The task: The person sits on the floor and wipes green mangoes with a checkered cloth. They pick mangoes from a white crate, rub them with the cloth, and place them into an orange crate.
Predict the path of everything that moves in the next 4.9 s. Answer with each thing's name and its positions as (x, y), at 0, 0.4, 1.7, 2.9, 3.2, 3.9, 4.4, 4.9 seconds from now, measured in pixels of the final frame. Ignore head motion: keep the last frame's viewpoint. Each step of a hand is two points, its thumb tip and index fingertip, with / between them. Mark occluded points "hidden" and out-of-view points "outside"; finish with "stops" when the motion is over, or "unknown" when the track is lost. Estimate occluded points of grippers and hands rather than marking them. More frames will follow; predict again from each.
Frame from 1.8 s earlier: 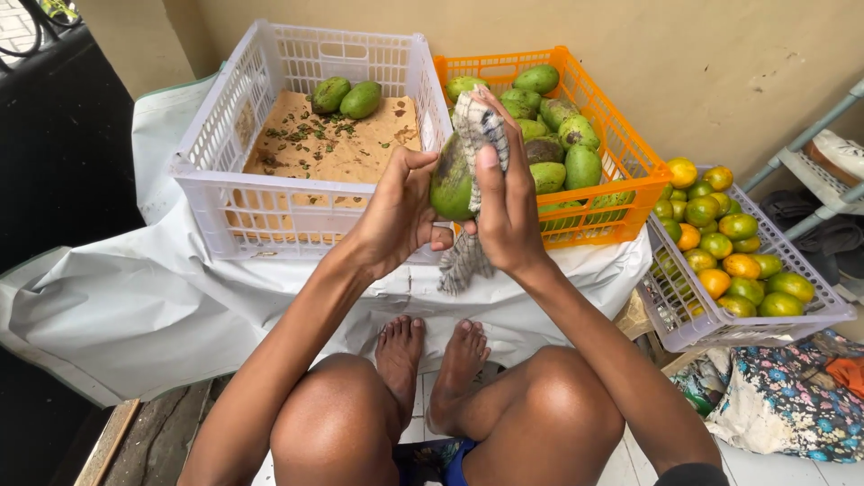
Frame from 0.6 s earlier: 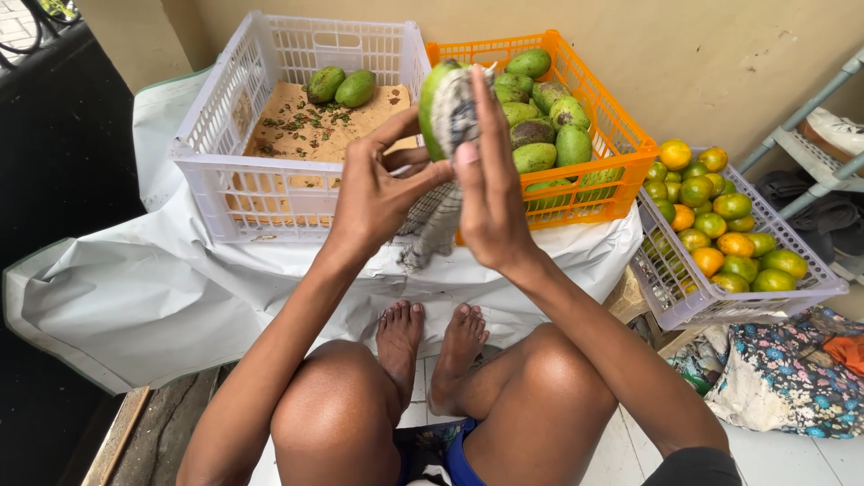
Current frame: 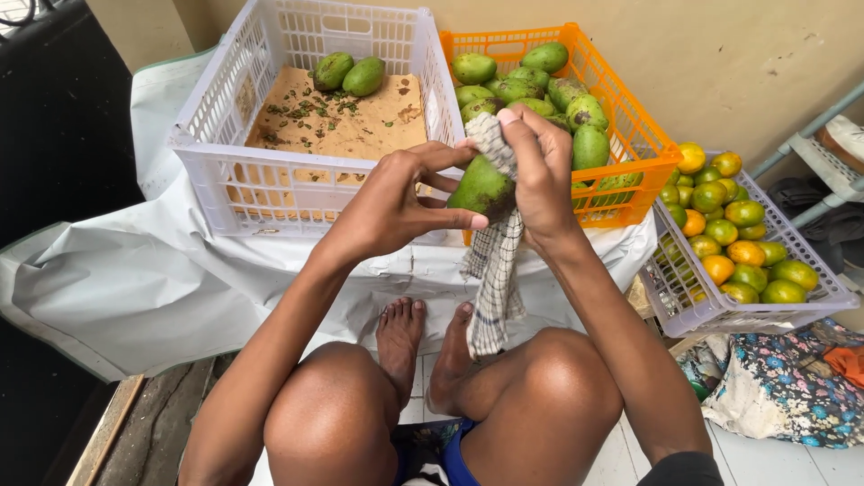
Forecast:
checkered cloth: (495, 223) (470, 195) (474, 138) (495, 231) (564, 194) (565, 191) (605, 150) (605, 108)
green mango with dark patch: (482, 186) (486, 125) (459, 160) (506, 146) (448, 118) (488, 124) (485, 22) outside
left hand: (486, 224)/(480, 155) (480, 172)/(478, 117) (475, 193)/(461, 166) (492, 174)/(486, 95) (458, 145)/(447, 95) (482, 176)/(466, 105) (476, 100)/(462, 51) (475, 54)/(472, 13)
right hand: (509, 117)/(485, 140) (516, 128)/(519, 99) (469, 147)/(455, 93) (518, 142)/(480, 186) (639, 105)/(598, 163) (634, 101)/(600, 157) (658, 31)/(619, 72) outside/(610, 8)

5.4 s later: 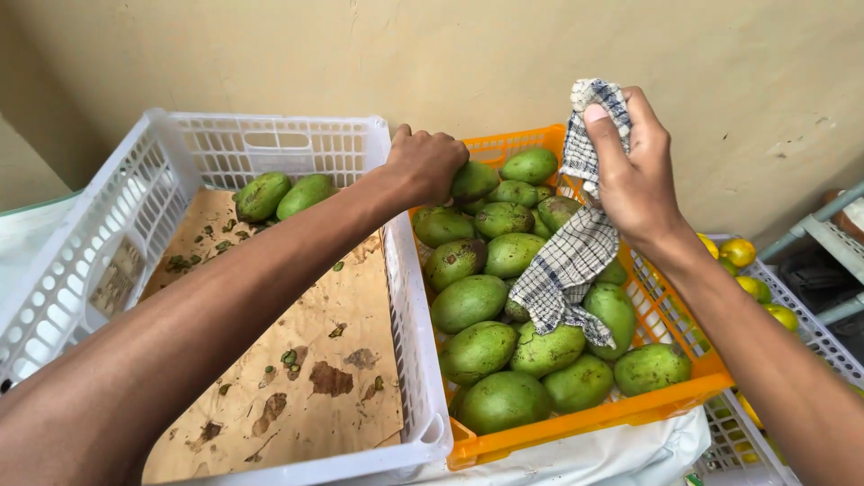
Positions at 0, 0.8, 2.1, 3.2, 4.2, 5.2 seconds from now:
checkered cloth: (583, 223) (545, 217) (388, 241) (448, 200) (545, 394) outside
green mango with dark patch: (470, 181) (433, 197) stops
green mango with dark tip: (262, 196) hidden (276, 197) (270, 99) (482, 437) (379, 475)
left hand: (445, 195)/(449, 172) (361, 150)/(373, 131) (272, 220)/(259, 179) (301, 110)/(281, 98) (518, 470)/(439, 297) outside/(417, 341)
right hand: (592, 103)/(594, 119) (530, 107)/(537, 123) (332, 243)/(332, 233) (425, 161)/(440, 130) (563, 324)/(584, 299) outside/(435, 474)

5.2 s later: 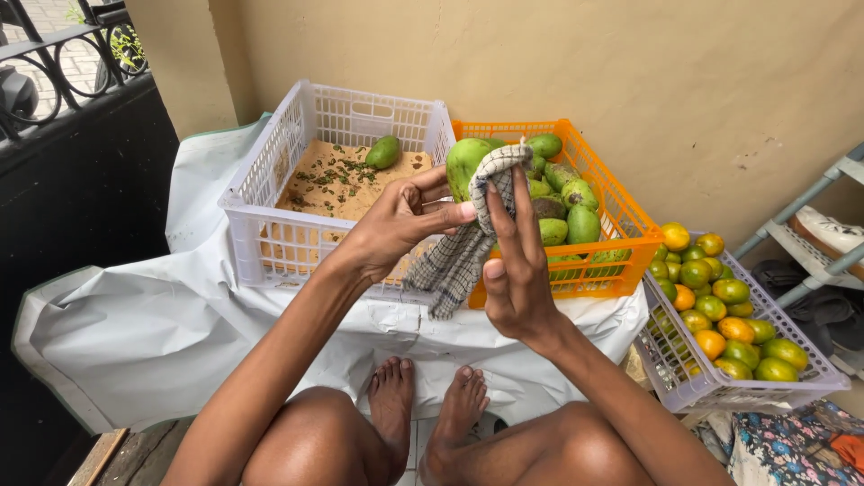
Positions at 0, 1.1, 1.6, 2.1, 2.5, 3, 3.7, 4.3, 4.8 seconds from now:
checkered cloth: (473, 223) (467, 275) (491, 241) (474, 235) (485, 249) (485, 207) (474, 234) (481, 221) (489, 238)
green mango with dark tip: (471, 169) (490, 190) (496, 197) (473, 166) (488, 202) (464, 215) (463, 188) (466, 163) (495, 195)
left hand: (482, 214)/(479, 164) (498, 223)/(487, 166) (506, 236)/(493, 167) (489, 208)/(468, 147) (497, 232)/(484, 172) (484, 238)/(472, 166) (475, 199)/(435, 129) (479, 207)/(450, 147) (500, 229)/(480, 156)
right hand: (502, 263)/(489, 183) (553, 234)/(516, 176) (551, 232)/(529, 160) (509, 255)/(509, 175) (557, 217)/(517, 153) (481, 269)/(468, 187) (473, 229)/(505, 175) (489, 248)/(504, 191) (561, 210)/(520, 165)

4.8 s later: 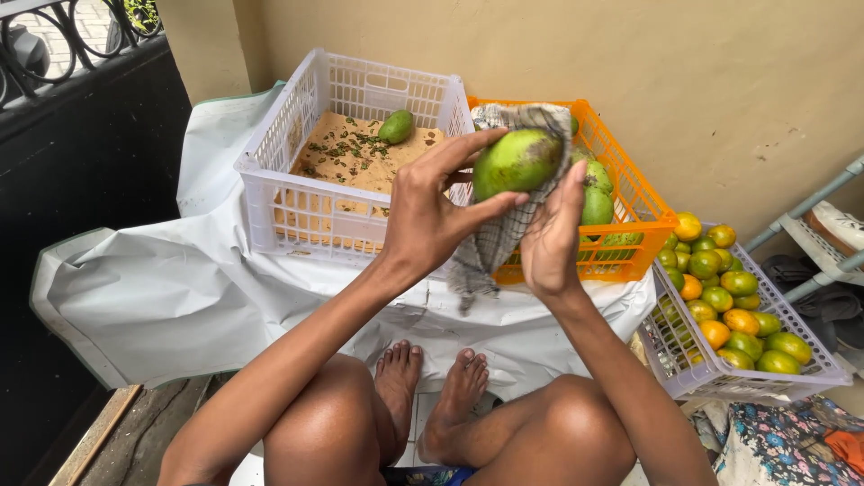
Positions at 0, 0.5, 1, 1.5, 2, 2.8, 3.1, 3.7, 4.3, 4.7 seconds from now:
checkered cloth: (506, 209) (487, 186) (504, 212) (592, 204) (559, 211) (552, 247) (546, 211) (539, 180) (549, 185) (509, 177)
green mango with dark tip: (517, 163) (470, 172) (480, 157) (466, 144) (509, 156) (499, 158) (499, 158) (518, 162) (533, 165) (496, 168)
left hand: (519, 198)/(504, 121) (491, 195)/(479, 138) (495, 189)/(476, 122) (476, 173)/(453, 114) (513, 192)/(495, 122) (504, 188)/(487, 125) (502, 184)/(492, 133) (516, 181)/(516, 146) (535, 190)/(519, 143) (508, 185)/(499, 145)
right hand: (582, 182)/(542, 136) (496, 209)/(490, 147) (514, 177)/(537, 128) (649, 173)/(624, 159) (579, 183)/(559, 175) (594, 218)/(566, 168) (551, 193)/(593, 157) (543, 227)/(556, 151) (570, 201)/(575, 134) (514, 217)/(528, 147)

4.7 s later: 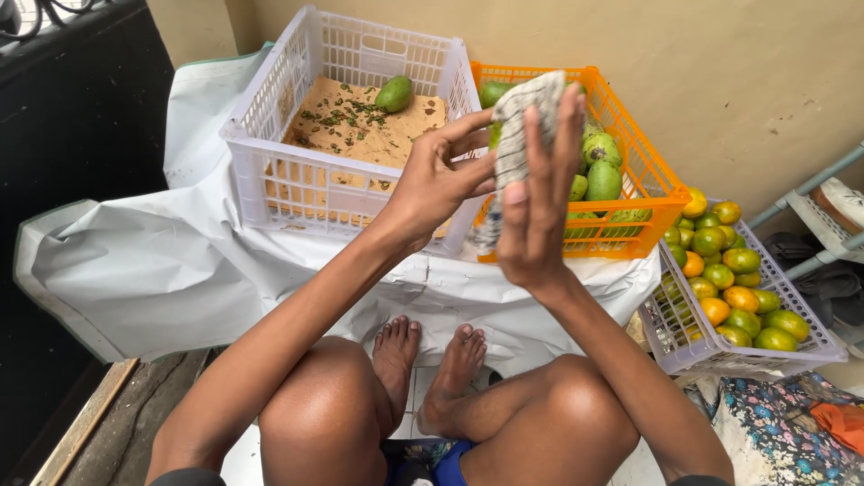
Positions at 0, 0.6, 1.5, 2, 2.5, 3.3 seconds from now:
checkered cloth: (517, 142) (559, 135) (559, 108) (554, 126) (536, 152) (512, 122)
green mango with dark tip: (502, 132) (528, 123) (516, 141) (526, 139) (509, 141) (498, 130)
left hand: (515, 151)/(506, 107) (534, 151)/(516, 101) (524, 173)/(518, 110) (528, 167)/(521, 97) (520, 174)/(507, 92) (503, 158)/(504, 101)
right hand: (521, 186)/(539, 107) (551, 164)/(587, 107) (565, 142)/(575, 91) (580, 145)/(565, 108) (565, 136)/(538, 120) (505, 174)/(500, 120)

